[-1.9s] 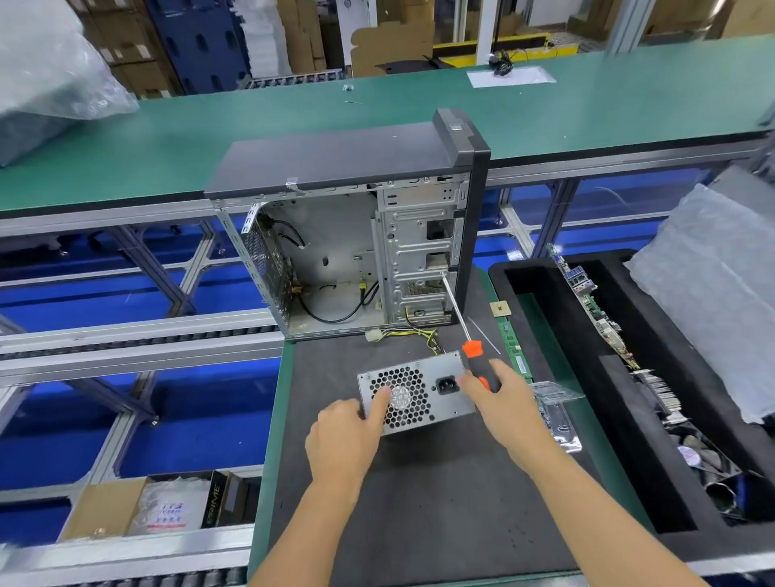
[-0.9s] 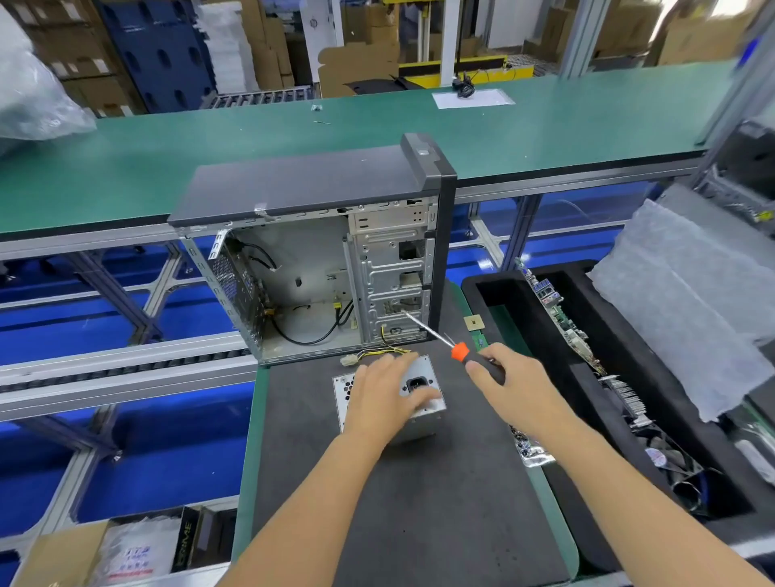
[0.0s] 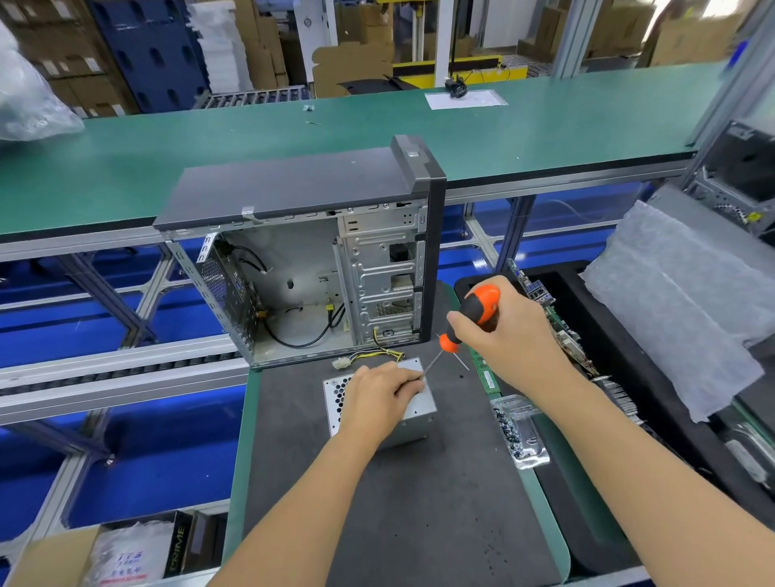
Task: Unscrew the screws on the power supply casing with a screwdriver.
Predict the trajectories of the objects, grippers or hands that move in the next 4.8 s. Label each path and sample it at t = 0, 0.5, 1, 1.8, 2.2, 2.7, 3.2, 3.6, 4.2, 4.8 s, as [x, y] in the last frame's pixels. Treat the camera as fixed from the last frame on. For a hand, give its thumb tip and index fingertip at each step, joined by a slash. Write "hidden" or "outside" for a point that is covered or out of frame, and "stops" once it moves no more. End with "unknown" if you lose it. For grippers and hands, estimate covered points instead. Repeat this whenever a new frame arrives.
orange and black screwdriver: [449, 341] [443, 337] [430, 341] [433, 341] [426, 342] [431, 336] [436, 333] [434, 336] [423, 337] [430, 337]
left hand: [420, 376]/[422, 375] [417, 379]/[419, 384] [419, 381]/[418, 383] [437, 393]/[415, 370] [436, 393]/[412, 372] [437, 393]/[412, 375] [414, 383]/[413, 380] [413, 384]/[410, 387] stops
right hand: [451, 315]/[472, 308] [437, 308]/[462, 305] [386, 304]/[449, 294] [415, 315]/[413, 279] [408, 309]/[417, 288] [401, 312]/[420, 273] [427, 309]/[434, 283] [405, 325]/[434, 283] [397, 309]/[420, 284] [403, 305]/[433, 281]

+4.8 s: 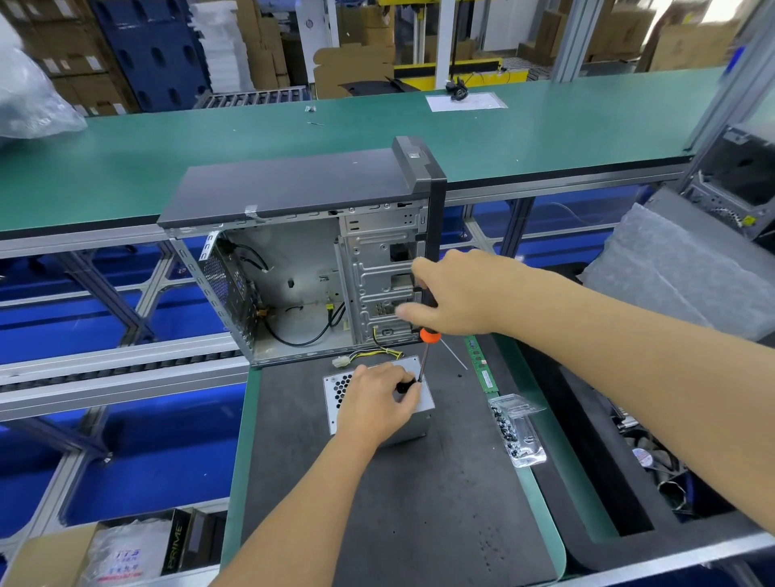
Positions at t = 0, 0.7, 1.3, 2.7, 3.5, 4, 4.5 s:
right hand: [404, 303]/[433, 280] [410, 310]/[427, 284] [424, 311]/[414, 278] [407, 310]/[439, 281] [420, 305]/[427, 289] [406, 329]/[421, 291] [423, 313]/[438, 294]

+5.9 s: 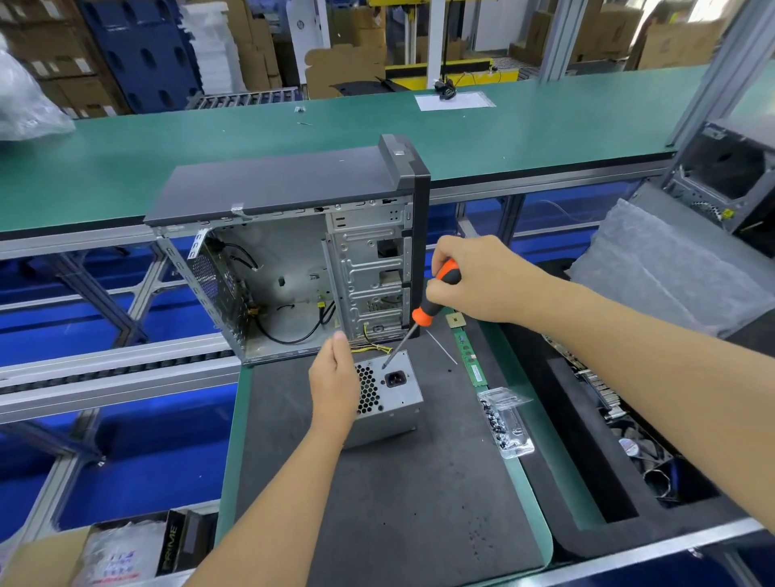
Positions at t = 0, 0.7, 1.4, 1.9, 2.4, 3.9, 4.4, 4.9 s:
orange and black screwdriver: [423, 316] [421, 332] [416, 333] [390, 337] [376, 336] stops
left hand: [341, 336]/[340, 365] [375, 366]/[378, 365] [378, 375]/[380, 371] [379, 375]/[381, 374] [404, 398]/[388, 384] [413, 409]/[393, 385] stops
right hand: [429, 287]/[438, 276] [428, 303]/[437, 297] [421, 302]/[431, 296] [350, 296]/[403, 286] [339, 313]/[361, 284] [346, 333]/[369, 290] [362, 316]/[365, 293] [360, 311]/[361, 299]

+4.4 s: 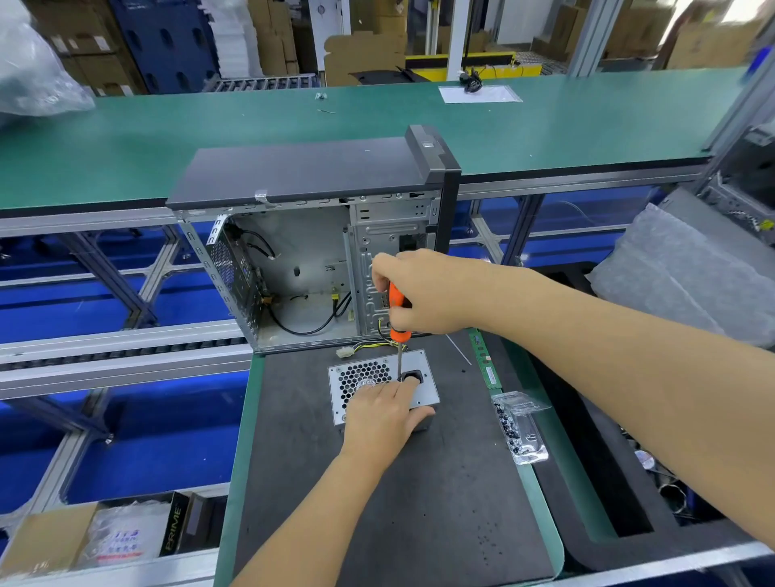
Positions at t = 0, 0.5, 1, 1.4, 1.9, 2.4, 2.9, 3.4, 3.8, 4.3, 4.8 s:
left hand: [431, 412]/[407, 386] [430, 413]/[407, 386] [430, 415]/[408, 388] [431, 414]/[408, 388] [430, 414]/[408, 388] [386, 389]/[371, 378] [390, 372]/[394, 370] [392, 377]/[391, 382] [395, 384]/[391, 378] [393, 380]/[387, 373] [396, 377]/[391, 376]
right hand: [386, 313]/[389, 290] [384, 307]/[386, 295] [383, 298]/[401, 286] [377, 311]/[386, 291] [393, 310]/[388, 296] [376, 307]/[409, 283] [400, 311]/[398, 297] [385, 308]/[396, 295] [387, 309]/[392, 294] [400, 314]/[393, 294] [408, 316]/[398, 294]

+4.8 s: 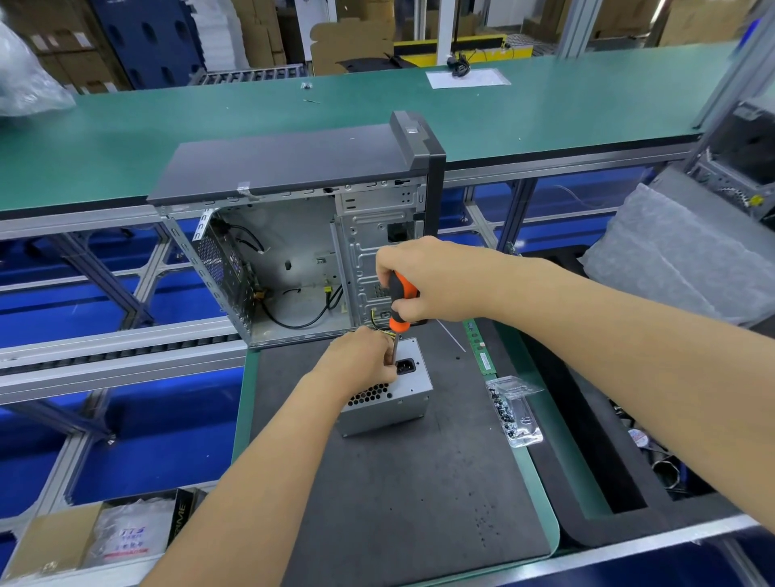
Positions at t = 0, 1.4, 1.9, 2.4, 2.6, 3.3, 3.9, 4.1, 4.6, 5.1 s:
orange and black screwdriver: [398, 323] [404, 321] [408, 319] [422, 319] [424, 333] [406, 336] [421, 328] [415, 324] [416, 323] [416, 340]
left hand: [389, 367]/[384, 366] [383, 368]/[375, 365] [395, 365]/[386, 365] [336, 355]/[333, 361] [332, 356]/[342, 367] [315, 366]/[327, 375] [304, 437]/[317, 421] [297, 471]/[316, 433] [343, 472]/[305, 419] [359, 358]/[358, 337]
right hand: [395, 304]/[385, 283] [403, 304]/[390, 281] [414, 304]/[401, 280] [443, 318]/[443, 329] [434, 342]/[435, 349] [420, 345]/[421, 351] [436, 333]/[439, 333] [432, 329]/[436, 328] [442, 332]/[447, 323] [439, 319]/[445, 321]

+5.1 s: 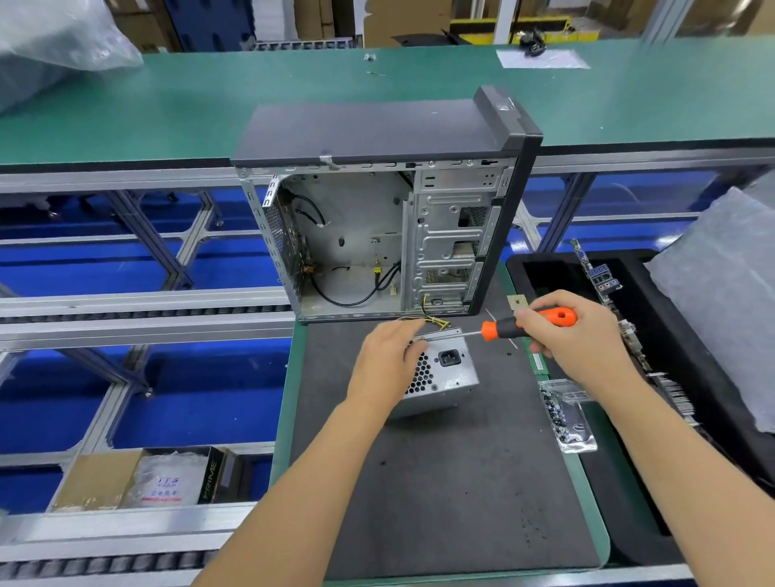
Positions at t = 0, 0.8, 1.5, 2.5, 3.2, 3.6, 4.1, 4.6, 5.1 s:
orange and black screwdriver: [490, 330] [463, 300] [432, 288] stops
left hand: [420, 342]/[420, 321] [426, 335]/[425, 336] [444, 385]/[405, 330] [447, 390]/[409, 336] stops
right hand: [519, 312]/[524, 314] [460, 266]/[494, 259] [410, 252]/[456, 236] [404, 254]/[442, 242] [402, 267]/[450, 236] [418, 255]/[433, 243] [403, 286]/[420, 240] [417, 254]/[434, 227] [420, 267]/[432, 240]

